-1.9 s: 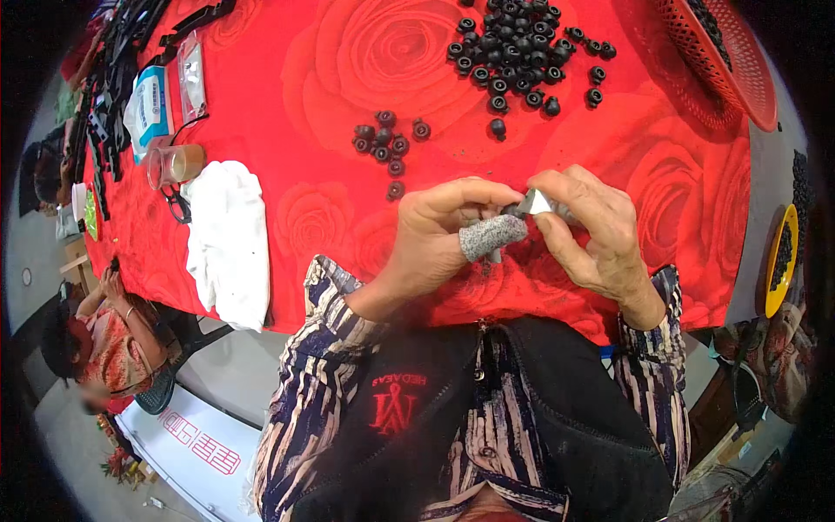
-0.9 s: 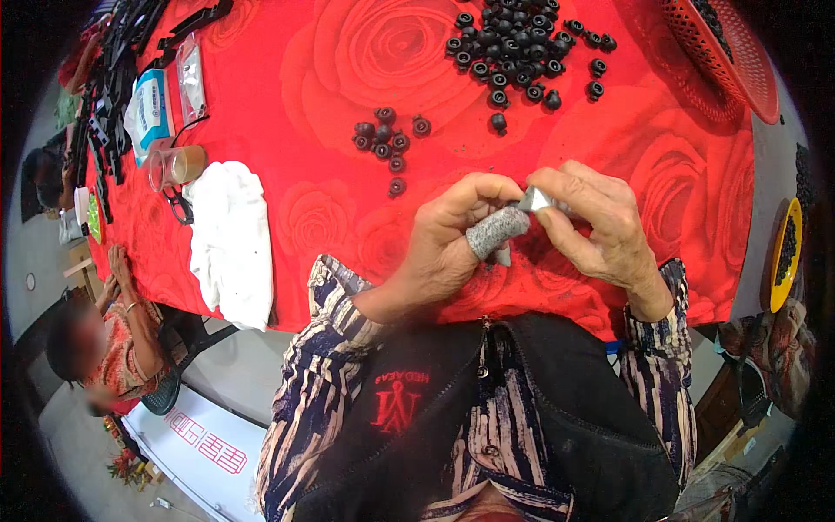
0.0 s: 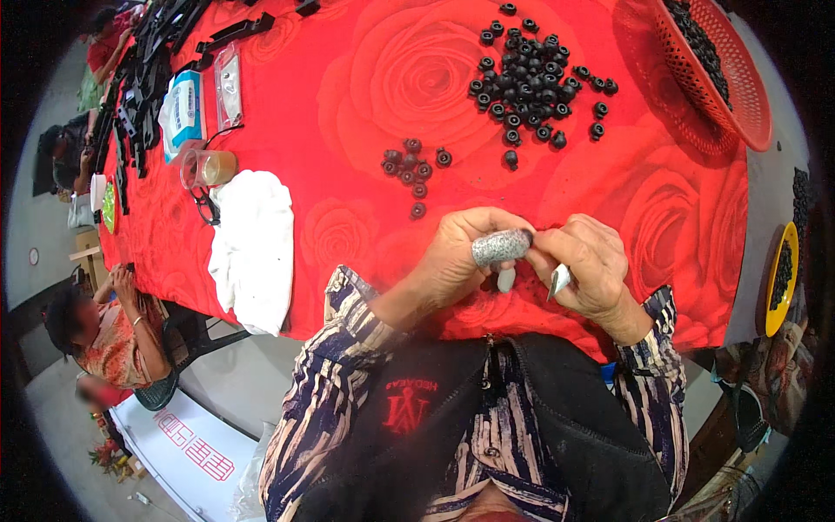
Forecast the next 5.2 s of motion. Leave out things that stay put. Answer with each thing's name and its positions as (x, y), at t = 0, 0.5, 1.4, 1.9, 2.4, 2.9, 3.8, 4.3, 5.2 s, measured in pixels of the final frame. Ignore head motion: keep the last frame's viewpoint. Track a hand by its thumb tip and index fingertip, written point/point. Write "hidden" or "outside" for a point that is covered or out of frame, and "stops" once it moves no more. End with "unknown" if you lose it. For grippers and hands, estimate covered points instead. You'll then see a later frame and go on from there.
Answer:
small metal trimming blade: (560, 279) (555, 225) (574, 239) (559, 267) (563, 273) (581, 230) (551, 217) stops
small black round plastic part: (528, 238) (445, 159) (430, 157) stops
small black round plastic part: (510, 158) (510, 158) (532, 213) (534, 253) (539, 258) (527, 226) stops
left hand: (515, 238)/(521, 232) (434, 172)/(433, 158) (517, 214)/(529, 200) (517, 242)/(532, 229) (525, 256)/(535, 254) (520, 240)/(530, 219) (531, 249)/(532, 215) (533, 244)/(535, 212) (526, 235)/(534, 214)
right hand: (527, 255)/(541, 238) (544, 225)/(548, 206) (548, 229)/(549, 207) (540, 260)/(530, 226) (535, 273)/(530, 235) (554, 250)/(560, 205) (553, 228)/(552, 205) unknown

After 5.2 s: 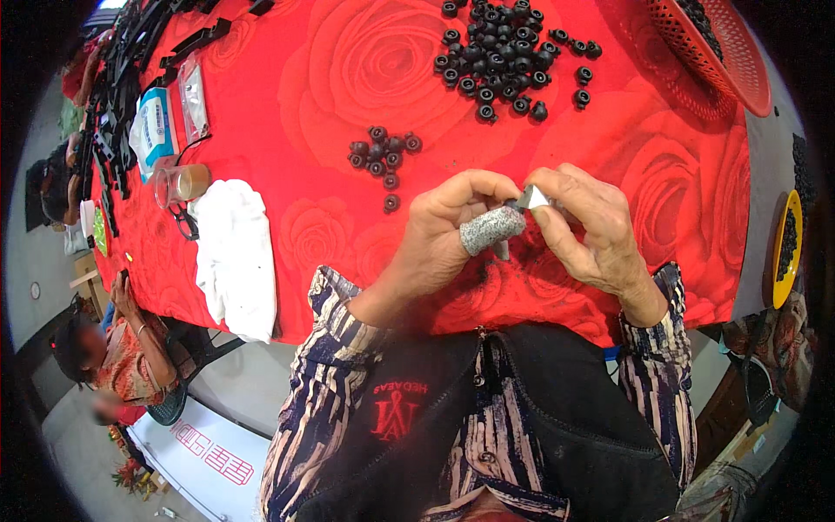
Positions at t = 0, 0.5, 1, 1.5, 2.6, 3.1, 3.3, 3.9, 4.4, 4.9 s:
small metal trimming blade: (534, 198) (533, 196) (543, 219) (548, 226) (562, 275) (565, 291) (563, 290) (556, 285) (563, 284) (558, 277)
small black round plastic part: (514, 206) (515, 205) (521, 213) (527, 226) (523, 243) (522, 228) (520, 225) (521, 226) (521, 219) (516, 214)
left hand: (508, 219)/(516, 193) (513, 216)/(519, 193) (506, 213)/(526, 205) (514, 225)/(527, 234) (516, 239)/(530, 237) (514, 231)/(528, 223) (515, 236)/(528, 220) (516, 239)/(528, 226) (516, 234)/(525, 211) (514, 226)/(524, 203)
right hand: (543, 209)/(534, 185) (544, 208)/(533, 187) (530, 231)/(524, 196) (532, 247)/(525, 219) (522, 260)/(523, 230) (531, 251)/(540, 229) (531, 246)/(538, 228) (534, 250)/(528, 219) (532, 239)/(538, 218) (532, 239)/(530, 212)

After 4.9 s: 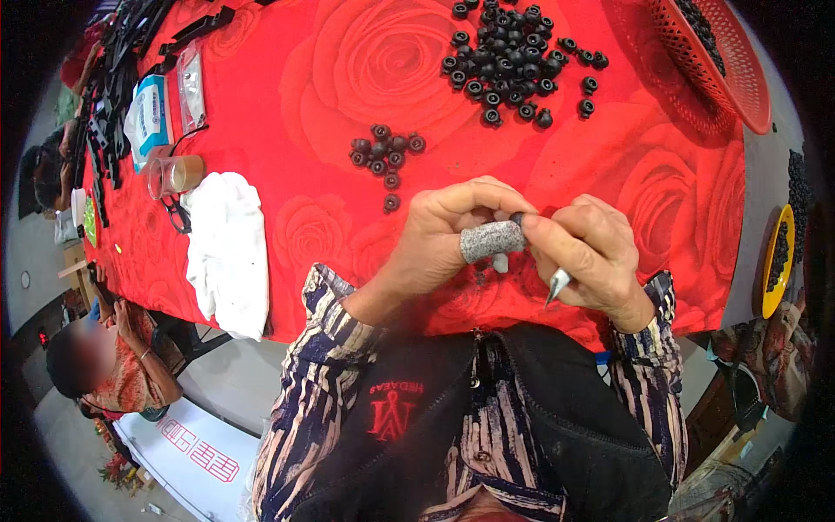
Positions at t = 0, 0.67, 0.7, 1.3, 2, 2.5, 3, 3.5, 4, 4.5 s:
small metal trimming blade: (557, 283) (549, 279) (548, 280) (561, 257) (540, 200) (541, 203) (537, 206) (537, 207) (555, 205) (541, 249)
left hand: (516, 232)/(526, 210) (505, 215)/(516, 202) (504, 214)/(513, 201) (508, 219)/(522, 204) (514, 233)/(520, 203) (516, 239)/(521, 204) (517, 240)/(521, 203) (516, 239)/(521, 207) (515, 225)/(520, 203) (499, 213)/(513, 198)
right hand: (532, 246)/(533, 219) (527, 236)/(527, 211) (527, 234)/(526, 209) (535, 244)/(529, 200) (544, 212)/(540, 184) (542, 215)/(539, 187) (540, 218)/(536, 187) (538, 220)/(536, 188) (548, 225)/(544, 186) (533, 246)/(530, 206)

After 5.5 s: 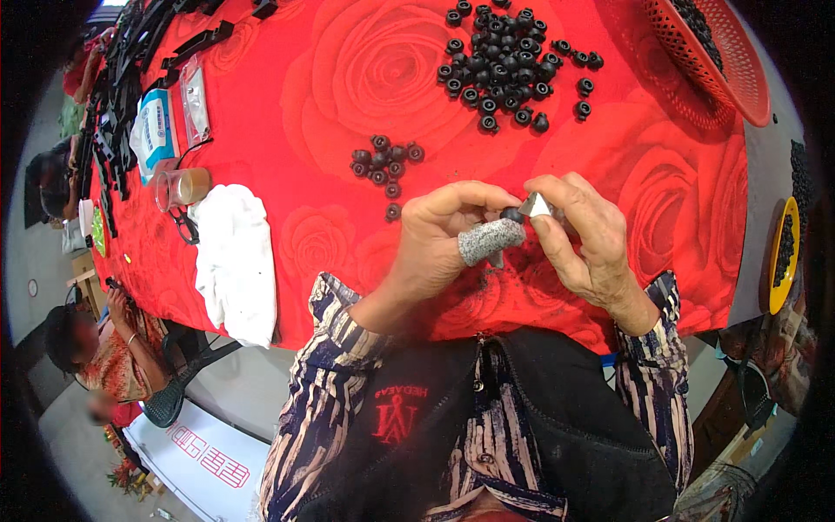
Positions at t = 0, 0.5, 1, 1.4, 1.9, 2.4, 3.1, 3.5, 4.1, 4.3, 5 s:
small metal trimming blade: (536, 205) (536, 207) (535, 208) (550, 206) (539, 244) (553, 224) (560, 261) (552, 282) (561, 249) (545, 221) (538, 213)
small black round plastic part: (511, 215) (511, 216) (511, 215) (516, 214) (515, 210) (527, 217) (526, 247) (521, 231) (513, 220) (511, 218) (516, 224)
left hand: (512, 237)/(512, 199) (512, 240)/(513, 202) (511, 237)/(512, 202) (507, 227)/(515, 202) (503, 221)/(511, 204) (519, 238)/(519, 206) (513, 251)/(524, 252) (507, 232)/(522, 217) (501, 224)/(516, 210) (500, 223)/(514, 206) (510, 240)/(521, 212)
right hand: (539, 218)/(537, 189) (538, 219)/(537, 191) (537, 219)/(536, 191) (542, 223)/(539, 190) (529, 245)/(523, 205) (525, 235)/(531, 204) (529, 259)/(516, 235) (524, 246)/(528, 224) (533, 255)/(539, 217) (541, 238)/(539, 199) (539, 224)/(539, 196)

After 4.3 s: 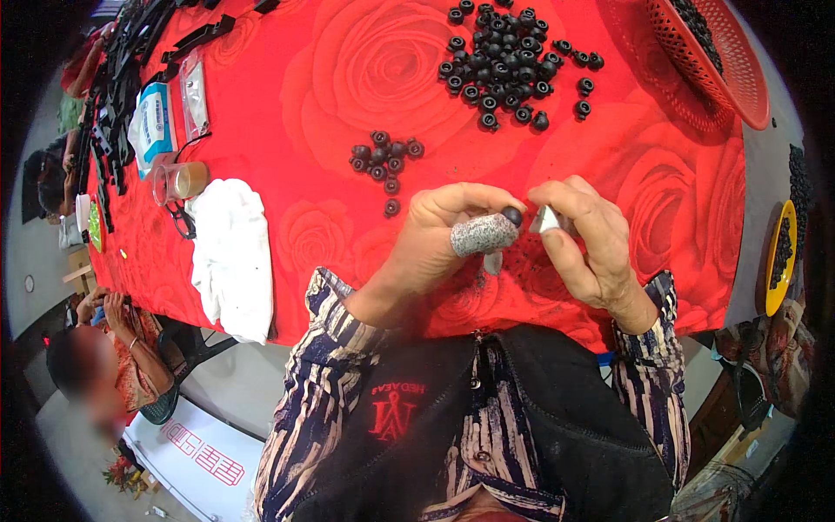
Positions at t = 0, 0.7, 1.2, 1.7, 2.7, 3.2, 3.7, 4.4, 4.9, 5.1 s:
small metal trimming blade: (545, 219) (538, 212) (537, 214) (533, 217) (532, 213) (544, 253) (551, 250) (562, 184) (535, 126) (547, 158)
small black round plastic part: (511, 217) (517, 222) (516, 223) (513, 221) (512, 216) (522, 232) (516, 213) (407, 149) stops
left hand: (500, 221)/(514, 205) (510, 238)/(521, 210) (514, 246)/(521, 213) (516, 247)/(517, 212) (517, 243)/(518, 208) (513, 232)/(523, 223) (505, 213)/(516, 202) (412, 152)/(401, 149) (421, 150)/(405, 139) (461, 172)/(437, 150)
right hand: (541, 237)/(540, 198) (539, 222)/(539, 195) (538, 226)/(540, 195) (534, 231)/(535, 201) (535, 225)/(537, 196) (538, 248)/(521, 212) (539, 249)/(526, 203) (554, 188)/(555, 155) (535, 132)/(542, 113) (520, 158)/(521, 146)

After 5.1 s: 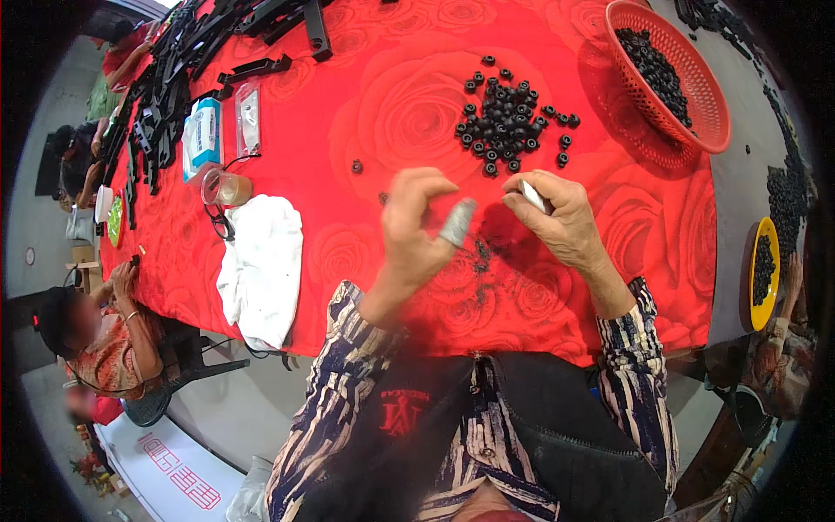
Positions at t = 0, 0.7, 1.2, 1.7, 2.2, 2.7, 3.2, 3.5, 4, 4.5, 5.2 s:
small metal trimming blade: (534, 197) (539, 220) (534, 253) (538, 267) (529, 283) (553, 279) (530, 239) stops
small black round plastic part: (522, 171) (494, 216) (502, 243) (502, 249) (497, 246) (509, 247) (508, 247) (507, 244) stops
left hand: (469, 207)/(453, 187) (495, 229)/(487, 207) (492, 241)/(505, 233) (494, 249)/(507, 242) (491, 249)/(500, 242) (501, 251)/(512, 242) (507, 266)/(512, 241) (507, 265)/(511, 237) (508, 263)/(511, 239) (508, 256)/(516, 239) (508, 254)/(513, 234)
right hand: (513, 198)/(514, 189) (518, 229)/(504, 206) (514, 253)/(503, 232) (510, 262)/(501, 238) (503, 268)/(504, 241) (519, 270)/(525, 237) (530, 250)/(527, 227) stops

